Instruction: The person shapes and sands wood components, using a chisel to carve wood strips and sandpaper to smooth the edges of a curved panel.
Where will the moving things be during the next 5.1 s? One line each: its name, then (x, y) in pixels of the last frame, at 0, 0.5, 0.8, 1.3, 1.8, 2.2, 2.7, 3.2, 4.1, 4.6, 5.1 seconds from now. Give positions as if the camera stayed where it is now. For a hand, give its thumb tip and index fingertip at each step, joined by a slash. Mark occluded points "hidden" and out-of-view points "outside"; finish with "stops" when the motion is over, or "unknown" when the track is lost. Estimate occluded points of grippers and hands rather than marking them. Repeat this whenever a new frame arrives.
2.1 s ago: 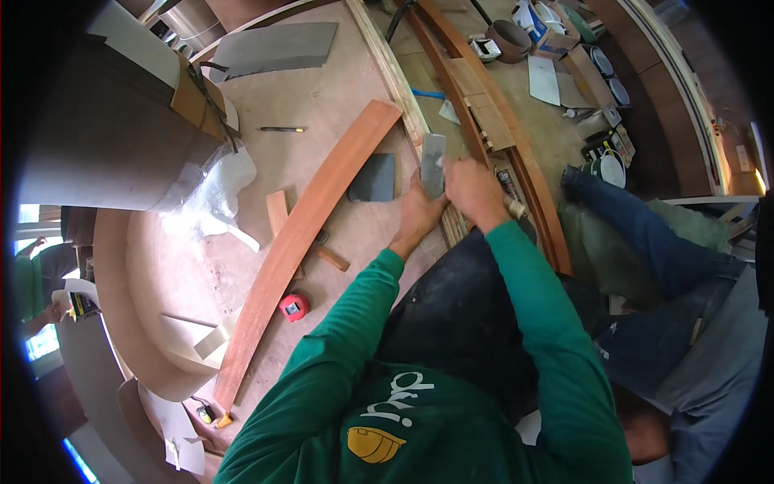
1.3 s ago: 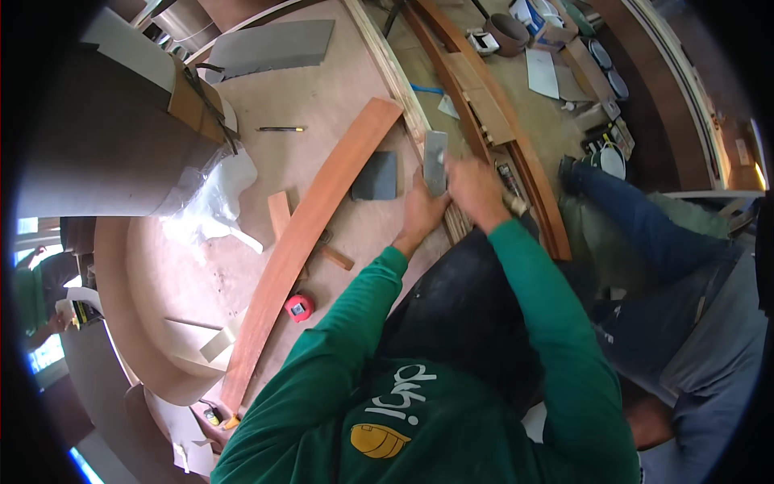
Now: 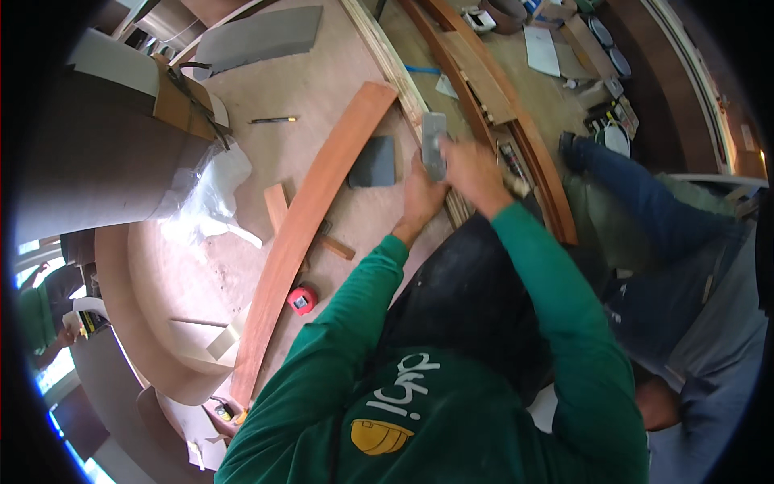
wooden-handled chisel: (516, 185) (511, 185) (513, 183) (515, 182) (515, 182) (512, 193) (507, 161) (501, 197) (512, 184) (515, 175) (491, 161)
right hand: (453, 153)/(450, 148) (447, 158)/(443, 147) (448, 156)/(444, 147) (447, 155)/(442, 144) (448, 155)/(446, 144) (447, 161)/(444, 152) (447, 147)/(444, 136) (441, 165)/(442, 163) (446, 164)/(439, 153) (448, 150)/(442, 141) (455, 108)/(450, 106)

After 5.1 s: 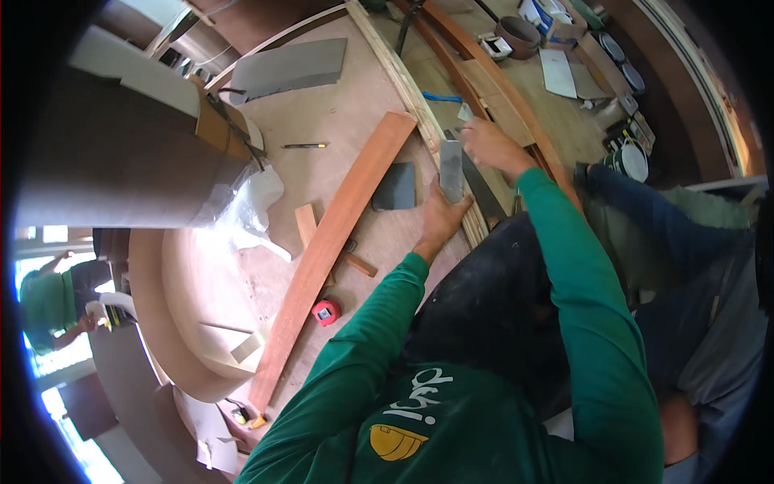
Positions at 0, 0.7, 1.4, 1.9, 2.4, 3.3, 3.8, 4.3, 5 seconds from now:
grey rectangular sharpening stone: (451, 169) (445, 173) (445, 171) (435, 173) (339, 166) (286, 206) stops
wooden-handled chisel: (498, 185) (465, 168) (464, 167) (454, 188) (534, 243) (518, 283) (511, 310) stops
left hand: (467, 199)/(432, 173) (463, 200)/(432, 175) (464, 200)/(428, 174) (457, 199)/(429, 174) (360, 194)/(337, 181) (387, 219)/(394, 200) (527, 236)/(520, 197) (521, 245)/(529, 211) (522, 241)/(524, 205)
right hand: (461, 137)/(457, 135) (460, 173)/(449, 160) (463, 171)/(445, 159) (458, 180)/(442, 169) (546, 206)/(528, 192) (532, 258)/(517, 247) (531, 277)/(518, 274) stops

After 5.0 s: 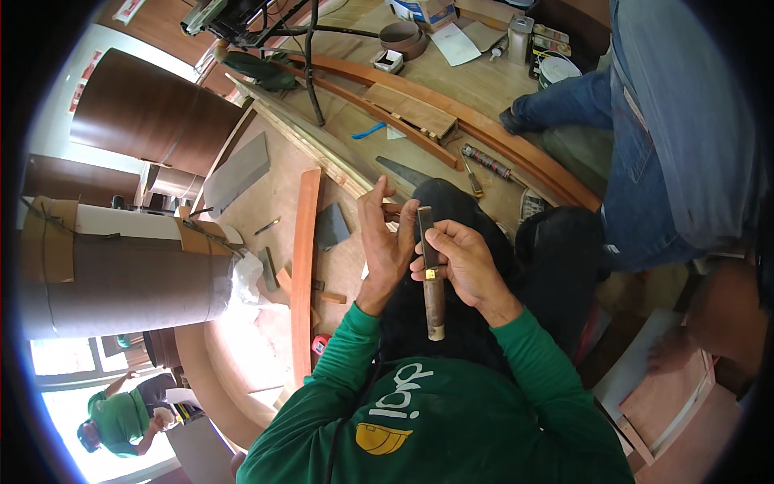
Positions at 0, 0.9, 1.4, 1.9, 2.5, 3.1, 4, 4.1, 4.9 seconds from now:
right hand: (434, 227)/(425, 236) (437, 227)/(426, 236) (427, 236)/(418, 245) (417, 230)/(407, 237) (419, 236)/(410, 241) (424, 231)/(415, 237) (433, 221)/(422, 225) stops

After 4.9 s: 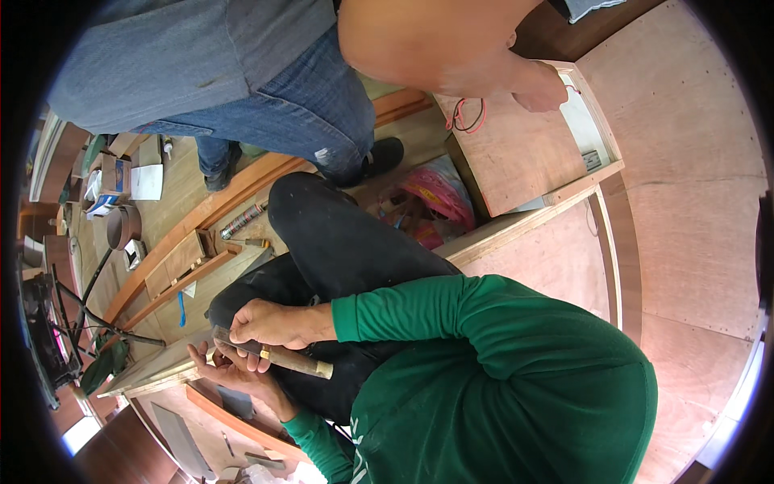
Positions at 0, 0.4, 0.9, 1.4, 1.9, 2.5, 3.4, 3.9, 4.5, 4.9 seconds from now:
wooden-handled chisel: (272, 353) (274, 359) (275, 358) (274, 358) (287, 318) (294, 307) (294, 309) (295, 316) (263, 327) (280, 312)
left hand: (218, 343)/(191, 346) (217, 341)/(188, 344) (215, 338)/(187, 343) (218, 343)/(188, 343) (206, 323)/(203, 304) (249, 270)/(243, 257) (240, 270)/(235, 254) (234, 271)/(227, 253) (211, 305)/(205, 285) (222, 283)/(219, 267)
right hand: (232, 339)/(237, 347) (237, 348)/(240, 355) (238, 344)/(240, 350) (237, 345)/(239, 351) (248, 293)/(250, 300) (264, 275)/(267, 284) (261, 284)/(267, 284) (259, 298)/(261, 285) (248, 332)/(248, 316) (252, 309)/(249, 289)

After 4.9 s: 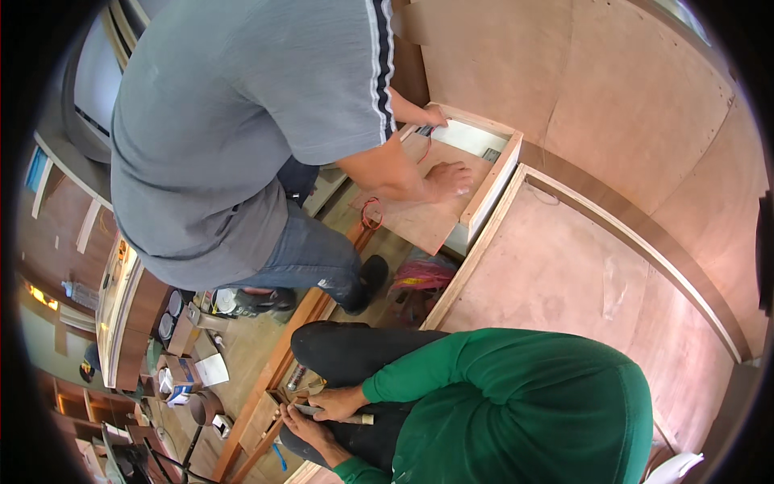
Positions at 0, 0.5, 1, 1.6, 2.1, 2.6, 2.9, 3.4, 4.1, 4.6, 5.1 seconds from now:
left hand: (287, 410)/(283, 402) (289, 394)/(292, 387) (290, 394)/(289, 387) stops

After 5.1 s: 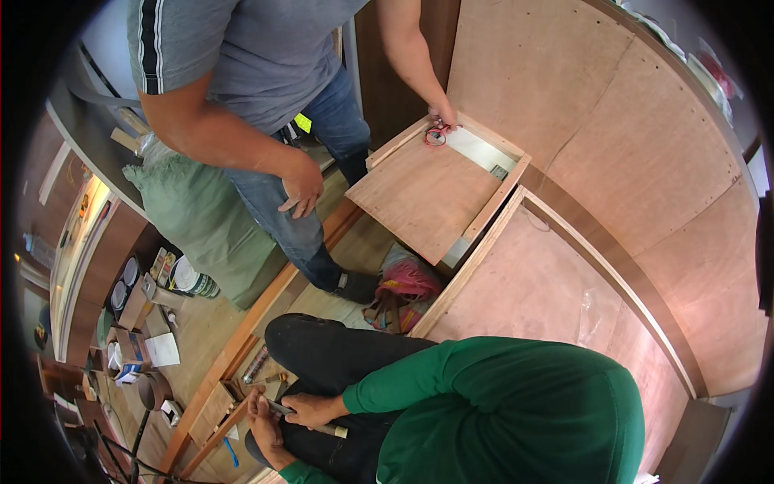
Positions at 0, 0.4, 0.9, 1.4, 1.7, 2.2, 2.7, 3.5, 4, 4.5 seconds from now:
wooden-handled chisel: (313, 423) (314, 424) (313, 423) (311, 424) (312, 426) (312, 428) (317, 428) (308, 419) (281, 438) outside
left hand: (259, 397)/(257, 389) (260, 397)/(258, 388) (260, 397)/(258, 388) (260, 397)/(261, 389) (261, 396)/(262, 389) (260, 398)/(261, 390) (267, 399)/(268, 391) (246, 393)/(244, 383) (257, 473)/(247, 474) outside
right hand: (284, 417)/(289, 412) (285, 417)/(290, 413) (285, 418)/(289, 414) (285, 417)/(290, 414) (285, 417)/(291, 414) (285, 420)/(290, 415) (288, 420)/(295, 416) (277, 408)/(280, 412) (265, 446)/(255, 442) outside

